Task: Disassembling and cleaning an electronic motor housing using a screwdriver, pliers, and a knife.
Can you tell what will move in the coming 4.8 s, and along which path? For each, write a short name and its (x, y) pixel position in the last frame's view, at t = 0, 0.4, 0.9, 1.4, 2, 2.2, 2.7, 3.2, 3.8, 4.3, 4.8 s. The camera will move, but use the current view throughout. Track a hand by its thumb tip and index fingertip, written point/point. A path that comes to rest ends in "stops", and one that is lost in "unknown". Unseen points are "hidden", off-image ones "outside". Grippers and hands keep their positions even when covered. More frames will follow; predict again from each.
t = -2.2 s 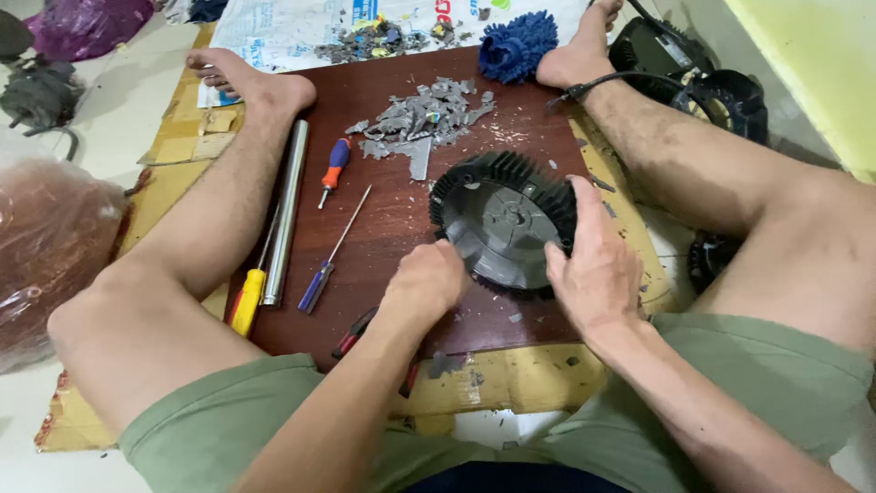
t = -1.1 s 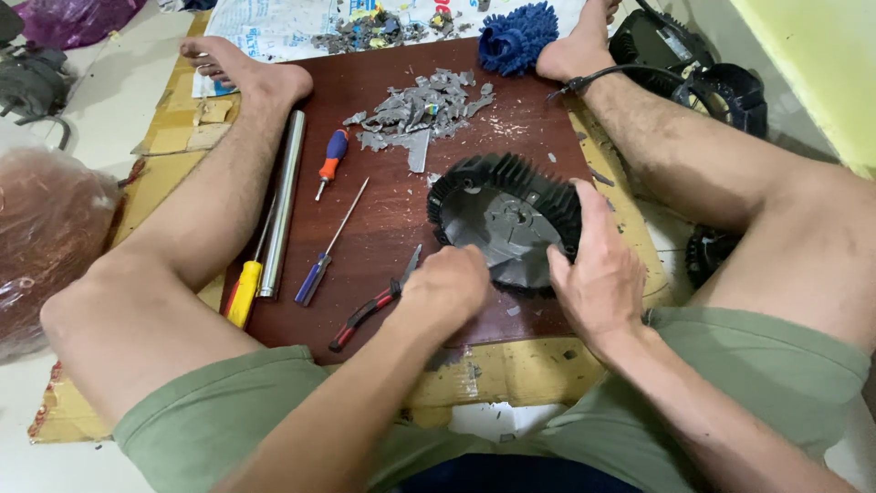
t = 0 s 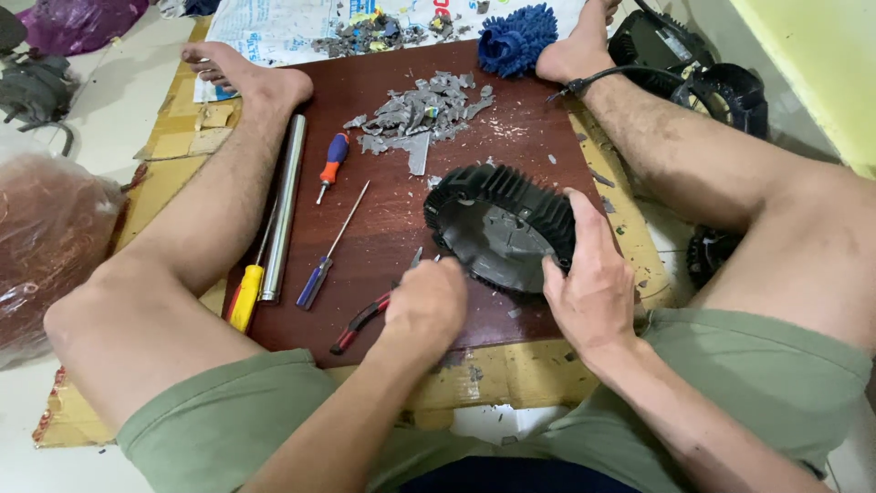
round black finned motor housing: (500, 229) (499, 226) (501, 213) (485, 212) (482, 190) (496, 197) (492, 200) (482, 201) (491, 201) (505, 211) (504, 213)
wooden-handled knife: hidden hidden hidden hidden hidden hidden (406, 273) (391, 298) (412, 296) (416, 305) (427, 313)
left hand: (293, 102)/(214, 61) (288, 103)/(209, 65) (456, 266)/(455, 278) (445, 262)/(443, 275) (436, 258)/(430, 255) (429, 258)/(428, 254) (452, 250)/(451, 259) (436, 279)/(439, 289) (439, 281)/(439, 288) (443, 285)/(447, 293) (455, 289)/(460, 304)
right hand: (550, 263)/(570, 193) (548, 256)/(571, 184) (548, 236)/(570, 163) (534, 239)/(548, 166) (513, 213)/(544, 145) (512, 232)/(540, 212) (533, 229)/(558, 172) (526, 234)/(547, 176) (537, 226)/(557, 170) (555, 249)/(578, 196) (554, 254)/(579, 200)

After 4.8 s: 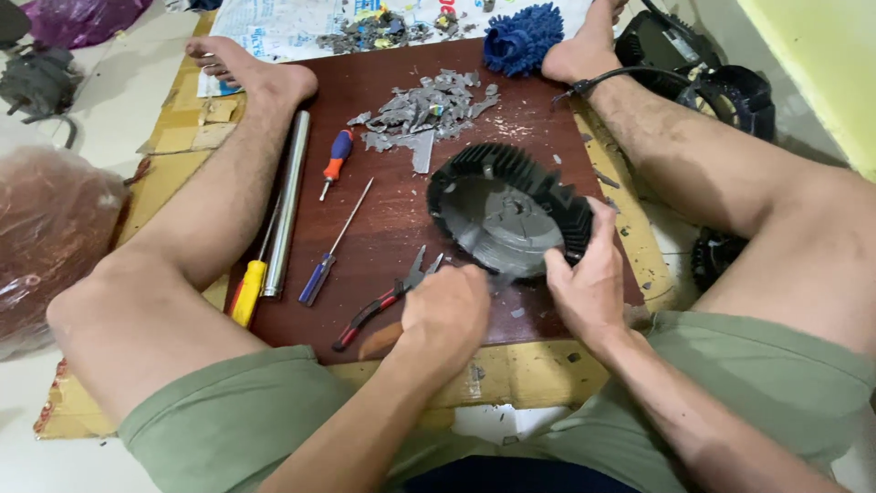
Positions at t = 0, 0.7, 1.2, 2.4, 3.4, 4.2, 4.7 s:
wooden-handled knife: (431, 312) (444, 317) (440, 320) (454, 293) (455, 310) (455, 286) (459, 315)
left hand: (459, 288)/(464, 303) (469, 293)/(471, 306) (472, 285)/(475, 297) (481, 277)/(482, 285) (483, 280)/(484, 292) (485, 265)/(488, 278) (494, 281)/(486, 294)
right hand: (559, 254)/(585, 200) (563, 255)/(593, 210) (559, 256)/(588, 216) stops

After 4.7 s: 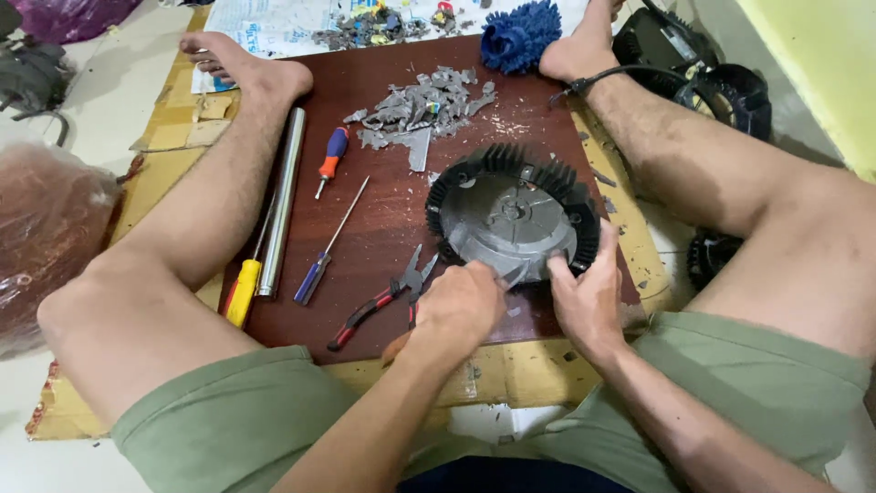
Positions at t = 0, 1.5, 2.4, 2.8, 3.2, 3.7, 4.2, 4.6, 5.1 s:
round black finned motor housing: (512, 215) (510, 211) (513, 211) (512, 211) (494, 224) (487, 209) (477, 212) (471, 206) (465, 191)
wooden-handled knife: (454, 314) (448, 309) (448, 300) (439, 306) (449, 297) hidden hidden hidden hidden
left hand: (490, 279)/(482, 293) (492, 283)/(487, 288) (499, 275)/(499, 285) (479, 278)/(478, 292) (483, 266)/(482, 285) (456, 268)/(453, 280) (454, 266)/(452, 280) (430, 273)/(434, 286) (415, 259)/(420, 268)
right hand: (557, 251)/(584, 216) (555, 255)/(581, 224) (557, 252)/(584, 224) (557, 253)/(584, 224) (543, 263)/(564, 224) (532, 251)/(561, 206) (524, 252)/(545, 204) (515, 242)/(539, 192) (472, 244)/(515, 222)

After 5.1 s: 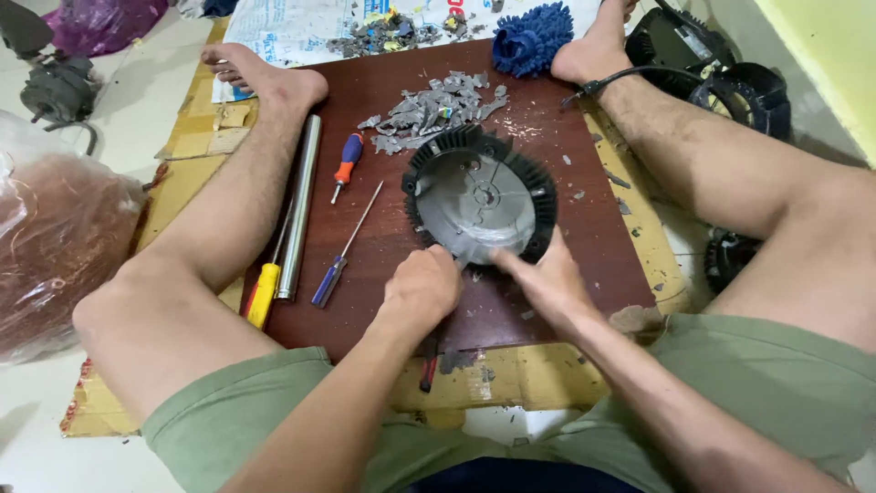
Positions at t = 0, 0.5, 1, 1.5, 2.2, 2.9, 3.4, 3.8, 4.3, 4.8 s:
round black finned motor housing: (480, 197) (520, 201) (513, 202) (514, 202) (506, 200) (487, 194) (488, 216) (484, 220) stops
wooden-handled knife: hidden (407, 289) (440, 301) (425, 287) (498, 265) (465, 257) (443, 251) (400, 292) (417, 278) (415, 273)
left hand: (431, 264)/(436, 272) (444, 255)/(442, 270) (472, 274)/(473, 290) (460, 262)/(457, 271) (486, 257)/(481, 269) (439, 255)/(438, 264) (441, 248)/(422, 257) (434, 264)/(435, 275) (451, 251)/(444, 262) (457, 245)/(445, 254)
right hand: (487, 249)/(530, 227) (569, 233)/(597, 188) (561, 230)/(581, 200) (563, 236)/(581, 204) (553, 230)/(577, 198) (532, 185)/(549, 153) (498, 249)/(522, 249) (499, 245)/(516, 252) (505, 255)/(521, 260) (509, 255)/(524, 258)

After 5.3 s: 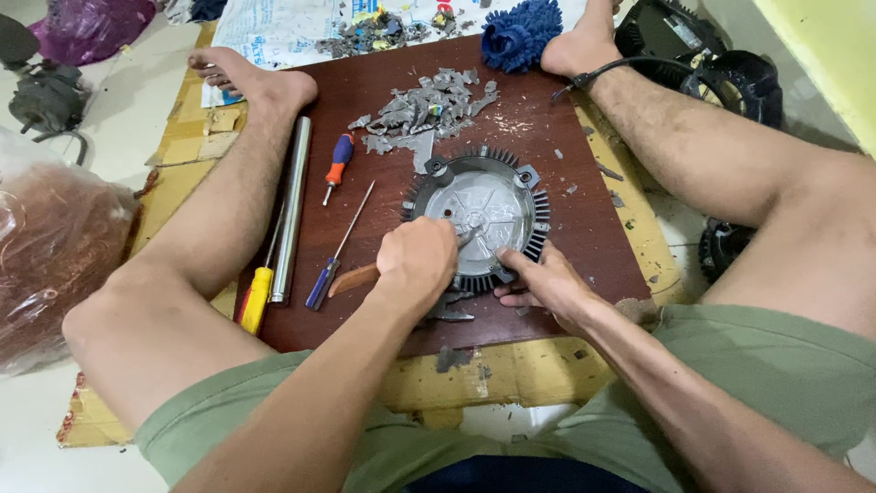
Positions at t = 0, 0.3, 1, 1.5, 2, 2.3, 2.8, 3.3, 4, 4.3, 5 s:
round black finned motor housing: (476, 219) (479, 217) (479, 217) (473, 220) (478, 219) (473, 221) (472, 224) (475, 228) (474, 229) (470, 225) (708, 46)
wooden-handled knife: (405, 263) (410, 260) (404, 271) (413, 274) (414, 292) (418, 276) (390, 285) (450, 289) (431, 303) (426, 298) (407, 276)
left hand: (444, 242)/(438, 249) (456, 238)/(436, 244) (444, 244)/(439, 257) (458, 258)/(461, 268) (455, 257)/(458, 266) (459, 262)/(467, 265) (432, 259)/(433, 260) (449, 289)/(457, 282) (437, 310)/(423, 310) (423, 298)/(422, 305) (402, 284)/(412, 295)
right hand: (496, 251)/(510, 254) (495, 250)/(511, 252) (498, 247)/(514, 249) (497, 246)/(509, 250) (524, 236)/(512, 259) (520, 238)/(515, 252) (512, 242)/(518, 249) (510, 244)/(524, 255) (515, 242)/(544, 232) (505, 237)/(548, 220) (731, 69)/(723, 69)

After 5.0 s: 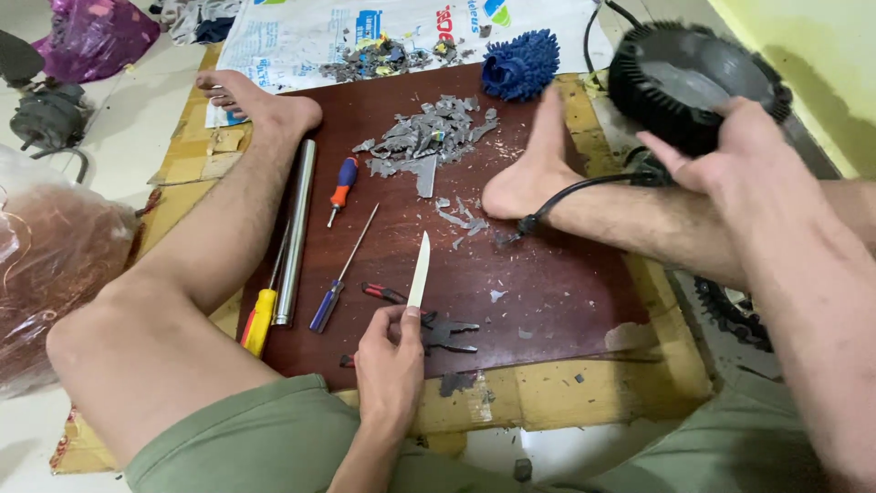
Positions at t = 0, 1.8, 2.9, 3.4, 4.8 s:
round black finned motor housing: (698, 88) hidden (686, 140) stops
wooden-handled knife: (413, 301) (416, 288) (371, 296) (372, 295) (319, 284)
red and black pliers: (430, 329) (421, 336) (389, 302) (391, 308) (335, 285)
blue microfiber duster: (520, 64) hidden (571, 243) (511, 247) (468, 294)
thin blue-handled screwdriver: (339, 279) (339, 279) (339, 275) (339, 271) (308, 262)
left hand: (408, 310)/(417, 320) (449, 325)/(404, 303) (403, 312)/(356, 302) (394, 329)/(362, 299) (357, 302)/(313, 299)

